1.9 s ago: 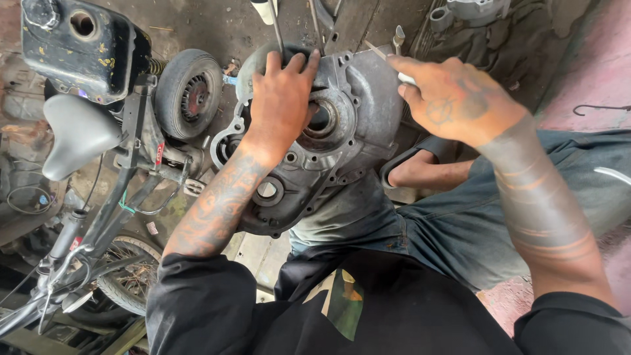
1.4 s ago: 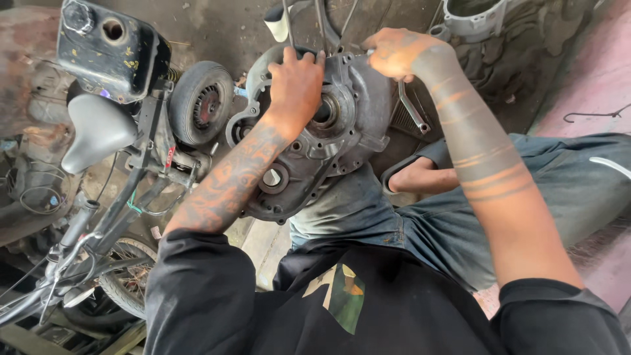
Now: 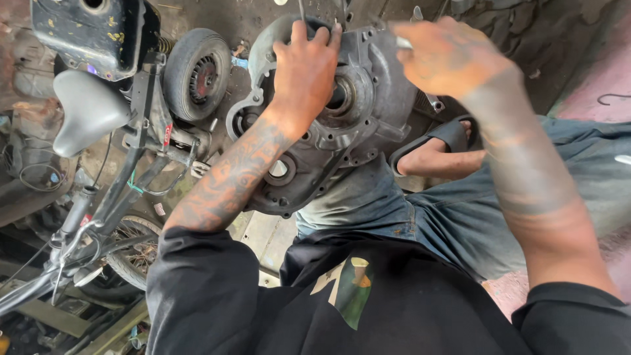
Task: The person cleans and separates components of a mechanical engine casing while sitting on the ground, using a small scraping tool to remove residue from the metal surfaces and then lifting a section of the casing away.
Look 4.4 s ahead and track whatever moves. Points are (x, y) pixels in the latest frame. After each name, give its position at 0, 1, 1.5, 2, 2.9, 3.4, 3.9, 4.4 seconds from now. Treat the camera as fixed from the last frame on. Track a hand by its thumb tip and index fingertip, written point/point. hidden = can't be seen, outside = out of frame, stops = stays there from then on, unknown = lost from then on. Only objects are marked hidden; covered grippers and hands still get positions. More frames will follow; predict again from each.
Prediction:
white-handled scraping tool: (404, 42) (429, 65) (420, 52) (425, 51) (419, 47) (415, 52) (419, 49) (414, 41)
left hand: (317, 67)/(336, 25) (333, 83)/(336, 22) (324, 80)/(334, 25) (320, 73)/(336, 24) (316, 72)/(335, 26) (326, 81)/(335, 24) (321, 75)/(338, 26) (317, 71)/(336, 25)
right hand: (403, 54)/(400, 50) (432, 69)/(430, 79) (419, 66)/(404, 42) (424, 66)/(409, 35) (416, 58)/(409, 33) (419, 64)/(406, 38) (420, 62)/(416, 51) (410, 48)/(407, 24)

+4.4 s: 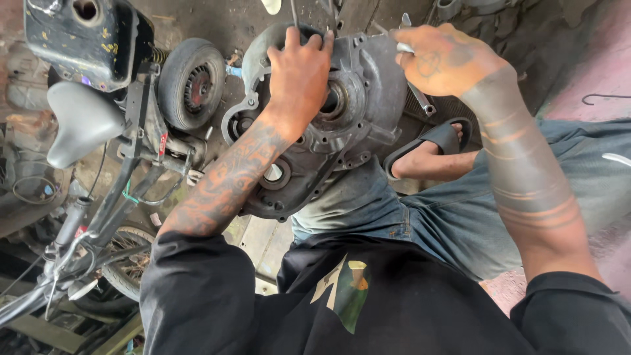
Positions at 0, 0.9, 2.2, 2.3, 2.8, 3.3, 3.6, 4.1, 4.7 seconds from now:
white-handled scraping tool: (404, 47) (409, 53) (416, 44) (411, 49) (419, 55) (413, 54) (414, 56) (413, 57) (413, 50)
left hand: (311, 77)/(329, 33) (313, 77)/(332, 35) (312, 76)/(329, 32) (312, 76)/(330, 32) (311, 77)/(331, 34) (318, 82)/(331, 33) (320, 93)/(331, 38) (322, 89)/(332, 33) (324, 66)/(332, 35)
right hand: (400, 54)/(397, 32) (407, 63)/(400, 43) (413, 57)/(397, 28) (411, 59)/(397, 34) (415, 65)/(394, 42) (412, 65)/(399, 42) (411, 65)/(395, 45) (411, 68)/(397, 42) (410, 59)/(400, 64)

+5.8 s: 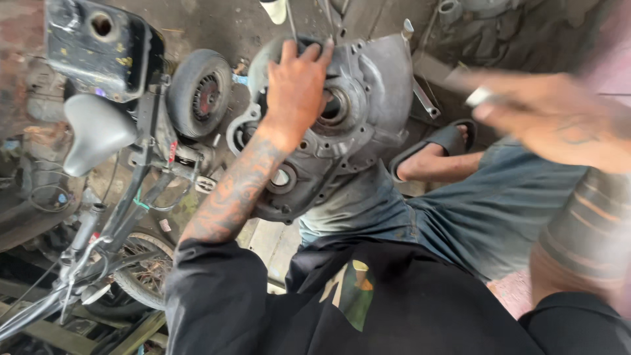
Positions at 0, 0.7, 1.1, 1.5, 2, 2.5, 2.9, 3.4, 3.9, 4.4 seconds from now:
white-handled scraping tool: (478, 96) (433, 89) (424, 77) (398, 42) (420, 59) (515, 51) (427, 53) (426, 48) (442, 45) (440, 47)
right hand: (481, 108)/(450, 72) (436, 114)/(441, 83) (438, 113)/(423, 72) (389, 50)/(400, 36) (422, 63)/(433, 50) (565, 23)/(583, 7) (417, 61)/(421, 47) (420, 55)/(430, 43) (442, 49)/(451, 42) (429, 47)/(443, 43)

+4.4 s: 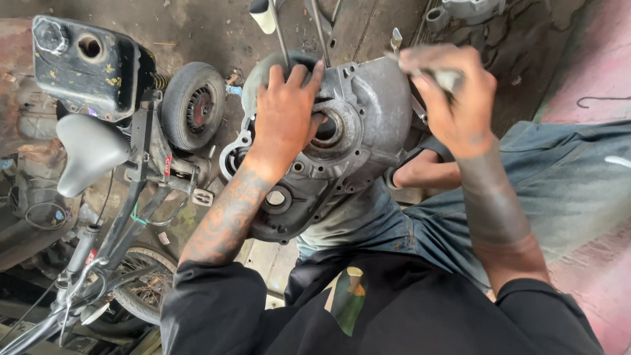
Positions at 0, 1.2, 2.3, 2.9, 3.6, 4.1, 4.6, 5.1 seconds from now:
white-handled scraping tool: (429, 71) (430, 76) (430, 77) (422, 71) (439, 68) (460, 66) (442, 52) (462, 52)
right hand: (418, 70)/(431, 68) (431, 87)/(442, 78) (420, 86)/(436, 77) (414, 77)/(425, 74) (434, 68)/(443, 62) (468, 72)/(474, 65) (451, 43)/(449, 40) (482, 48)/(481, 43)

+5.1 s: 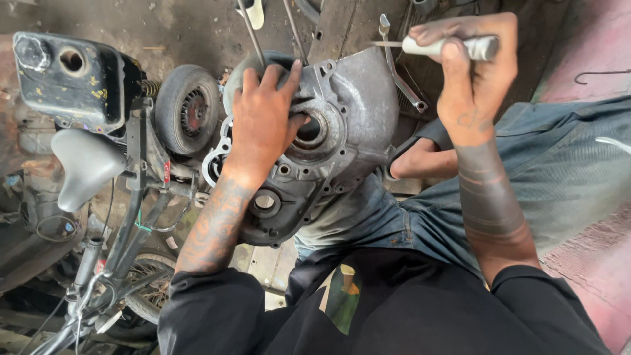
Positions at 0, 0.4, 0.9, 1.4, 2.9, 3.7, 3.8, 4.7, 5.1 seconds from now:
grey metal engine casing: (301, 149) (302, 149) (303, 150) (314, 157) (307, 155) stops
white-handled scraping tool: (436, 46) (420, 35) (424, 15) (479, 26) (458, 85) (417, 75) (405, 66) (403, 66) (416, 78)
left hand: (306, 119)/(298, 61) (308, 116)/(299, 60) (308, 121)/(300, 64) (299, 138)/(310, 85) (310, 128)/(301, 71) stops
right hand: (455, 41)/(456, 34) (426, 19)/(426, 19) outside (545, 0)/(521, 5) (499, 104)/(520, 84) (434, 85)/(447, 69) (418, 67)/(427, 60) (404, 66)/(419, 61) (395, 79)/(412, 70)

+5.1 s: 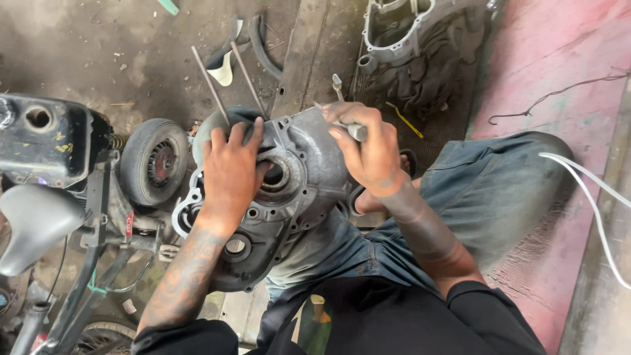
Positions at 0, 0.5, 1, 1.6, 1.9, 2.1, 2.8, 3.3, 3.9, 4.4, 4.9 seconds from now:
white-handled scraping tool: (345, 124) (343, 118) (340, 117) (352, 114) (349, 110) (343, 119) (344, 110) (337, 135) (351, 136) (331, 150) (339, 132)
right hand: (329, 126)/(341, 119) (328, 118)/(338, 111) (321, 119)/(332, 111) (332, 118)/(342, 110) (330, 118)/(337, 109) (325, 116)/(332, 111) (330, 109)/(335, 105) (318, 137)/(326, 130) (348, 145)/(353, 135) (323, 159)/(327, 154) (331, 138)/(335, 130)

